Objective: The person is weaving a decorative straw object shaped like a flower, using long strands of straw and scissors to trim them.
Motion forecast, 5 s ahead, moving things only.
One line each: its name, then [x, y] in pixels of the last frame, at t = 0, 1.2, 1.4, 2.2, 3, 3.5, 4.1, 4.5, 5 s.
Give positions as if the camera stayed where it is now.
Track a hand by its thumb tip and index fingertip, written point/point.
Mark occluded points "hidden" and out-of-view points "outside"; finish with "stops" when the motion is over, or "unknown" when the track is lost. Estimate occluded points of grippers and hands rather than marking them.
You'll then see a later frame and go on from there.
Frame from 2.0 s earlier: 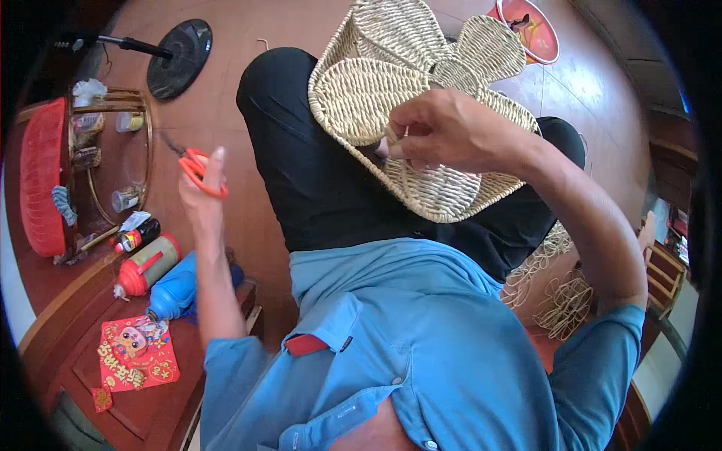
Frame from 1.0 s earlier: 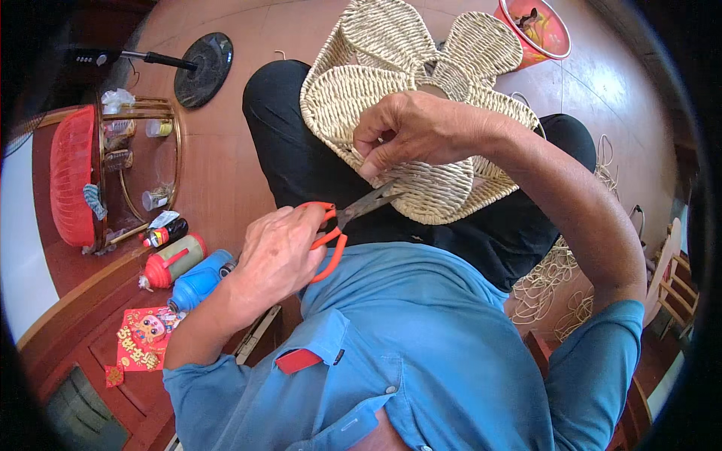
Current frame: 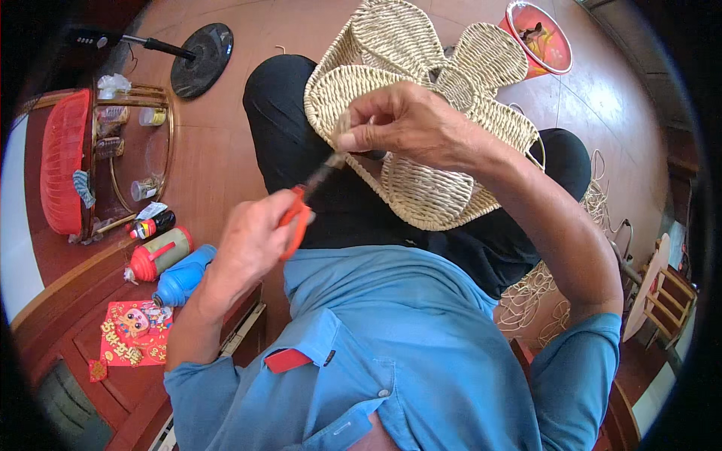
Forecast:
flower-shaped woven straw basket: [423, 101] [425, 111] [428, 111] [429, 110] [427, 111] [432, 112] stops
short straw offcut: [341, 133] [323, 178] stops
left hand: [308, 220]/[293, 214] [371, 217]/[391, 198] [391, 225]/[415, 191] [400, 214]/[403, 184] [382, 201]/[405, 184] [386, 179]/[402, 166] [407, 196]/[415, 186] [414, 198]/[419, 188] [410, 194]/[419, 171]
right hand: [339, 150]/[346, 147] [415, 235]/[417, 192] [413, 236]/[417, 194] [411, 234]/[416, 194] [412, 234]/[413, 195] [420, 230]/[430, 190] [447, 212]/[451, 193] [444, 212]/[447, 195] [454, 207]/[473, 167]

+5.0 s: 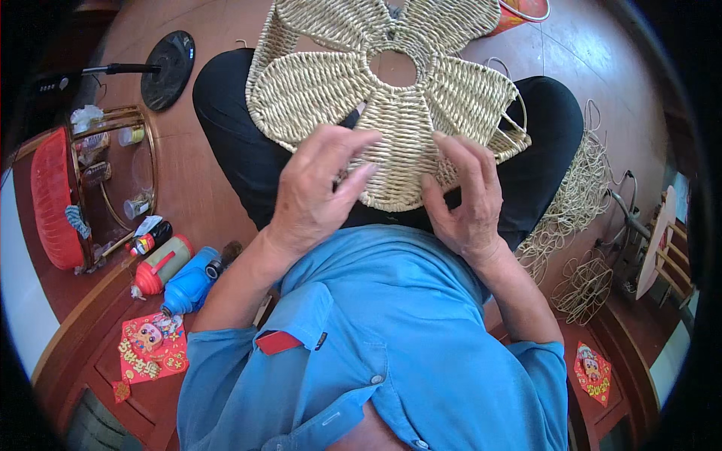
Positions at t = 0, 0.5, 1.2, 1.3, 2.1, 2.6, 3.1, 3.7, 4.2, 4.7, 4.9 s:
flower-shaped woven straw basket: [389, 81] [388, 81] [388, 78] [388, 78] [385, 81] [390, 79] [392, 81] [416, 28] [410, 33] [421, 8] [409, 39]
short straw offcut: [269, 175] [269, 175] [269, 175] [269, 175] [269, 175] [269, 175] [182, 254] hidden hidden hidden hidden
left hand: [374, 171]/[378, 146] [357, 159]/[365, 105] [340, 152]/[362, 119] [343, 154]/[363, 119] [346, 161]/[359, 125] [261, 177]/[276, 171] [322, 187]/[320, 175] [84, 383]/[102, 357] outside [267, 30]/[263, 24] [282, 27]/[275, 27]
right hand: [428, 178]/[439, 132] [428, 179]/[428, 119] [499, 138]/[500, 114] [480, 152]/[479, 120] [435, 158]/[432, 96] [478, 59]/[481, 53] [453, 63]/[459, 85] [463, 58]/[451, 74] [447, 55]/[431, 76] [455, 47]/[430, 62] [432, 76]/[404, 84]

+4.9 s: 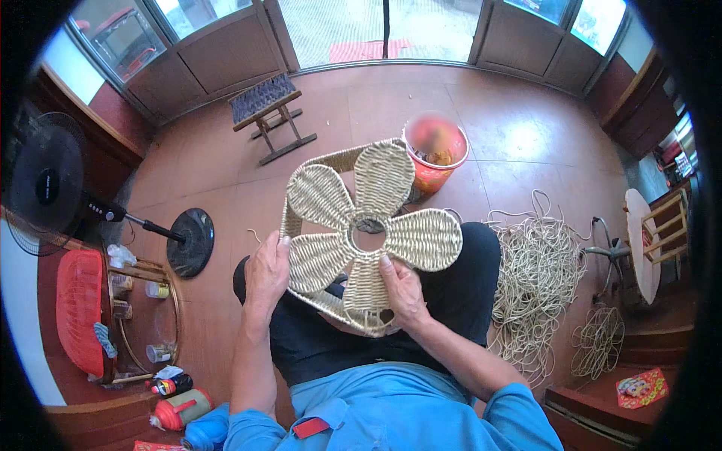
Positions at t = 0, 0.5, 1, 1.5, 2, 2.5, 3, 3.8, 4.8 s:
flower-shaped woven straw basket: [363, 235] [368, 268] stops
long straw strand: hidden hidden hidden hidden hidden [474, 282] [485, 272] [493, 321] [433, 349]
left hand: [286, 239]/[281, 236] [280, 245]/[280, 241] [272, 249]/[272, 239] [267, 243]/[262, 235] [217, 242]/[220, 236] [228, 250]/[229, 244] [240, 253]/[242, 245] [475, 345]/[486, 312] [322, 346]/[302, 359]
right hand: [382, 257]/[367, 266] [372, 287]/[358, 297] [368, 290]/[360, 303] [475, 327]/[462, 347] [476, 286]/[479, 281] [468, 287]/[474, 278] [483, 269]/[492, 263] [509, 309]/[515, 306] [536, 310]/[531, 309]

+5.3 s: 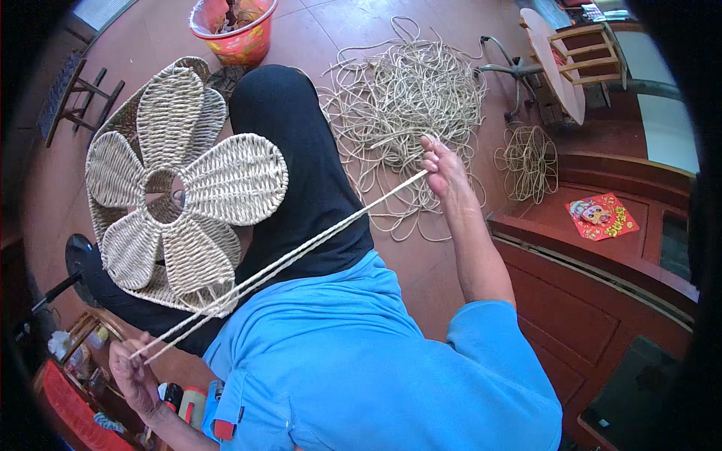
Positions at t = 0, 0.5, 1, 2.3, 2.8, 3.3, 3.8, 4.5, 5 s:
long straw strand: [296, 255] [293, 264] [286, 274] [310, 224] [269, 270] [263, 277] [278, 267] [254, 287] [164, 311]
left hand: [123, 356]/[130, 364] [101, 359]/[111, 366] [98, 369]/[103, 371] [224, 308]/[241, 314] [159, 357]/[173, 358] [138, 370]/[145, 365] [129, 378]/[137, 373] [120, 383]/[121, 375] [104, 403]/[115, 409]
right hand: [434, 140]/[428, 136] [439, 143]/[430, 137] [433, 140]/[430, 132] [424, 102]/[413, 85] [450, 102]/[443, 95] [444, 100]/[439, 94] [442, 105]/[439, 95] [470, 106]/[463, 99] [409, 20]/[398, 16]

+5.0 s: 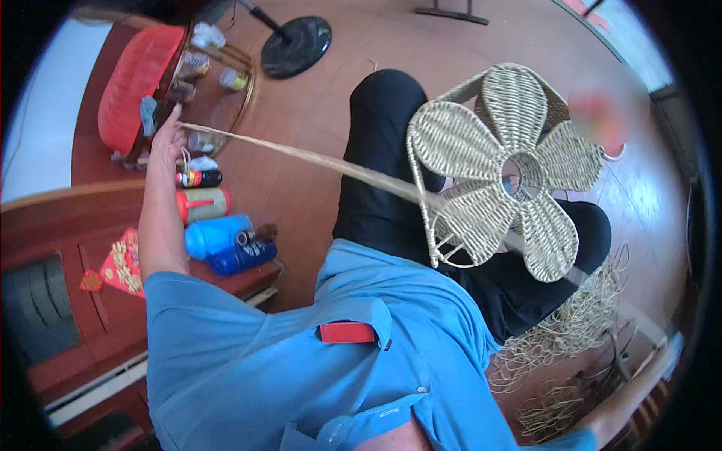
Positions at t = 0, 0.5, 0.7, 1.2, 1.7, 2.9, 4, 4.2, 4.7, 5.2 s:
orange-handled scissors: hidden hidden hidden hidden [354, 218] [325, 139] [311, 151] [333, 198] [352, 219] [323, 215]
long straw strand: [389, 184] [298, 94] [339, 73] [381, 153] [413, 170] [367, 206] [340, 197] [330, 177] [358, 139] [402, 136]
cut length of straw: hidden hidden hidden hidden hidden hidden [408, 74] [330, 158] [335, 124] [335, 124]
left hand: [174, 107]/[173, 121] [164, 105]/[170, 101] [320, 123]/[326, 119] [360, 140]/[358, 138] [327, 180]/[328, 181] [324, 150]/[310, 139] [316, 155]/[313, 159] [336, 195]/[332, 205] [346, 213]/[340, 212] [278, 107]/[294, 114]

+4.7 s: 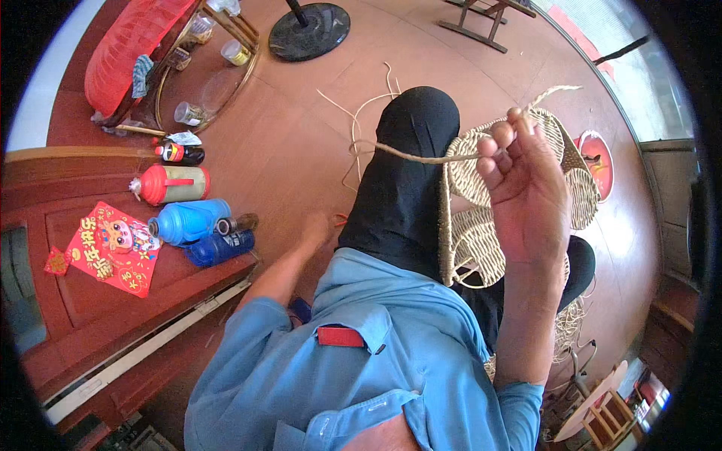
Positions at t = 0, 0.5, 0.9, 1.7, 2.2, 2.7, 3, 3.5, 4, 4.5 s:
flower-shaped woven straw basket: [491, 201] [491, 201] [491, 201] [526, 215] [514, 212] [517, 207] [513, 209] [521, 211] [516, 210] [512, 215]
long straw strand: [423, 159] [447, 159] [438, 153] hidden hidden hidden hidden hidden [434, 247] [350, 242]
left hand: [336, 214]/[329, 210] [321, 96]/[333, 108] [238, 48]/[230, 50] [484, 124]/[481, 117] [488, 118]/[465, 111] [470, 117]/[446, 113] [475, 117]/[451, 113] [485, 133]/[472, 120] [426, 238]/[425, 239] [458, 230]/[455, 236]
right hand: [535, 125]/[511, 115] [614, 222]/[608, 208] [634, 307]/[635, 293] [502, 286]/[496, 273] [506, 246]/[485, 238] [517, 239]/[493, 235] [513, 242]/[488, 232] [523, 263]/[502, 248] [463, 287]/[455, 264] [454, 284]/[471, 259]

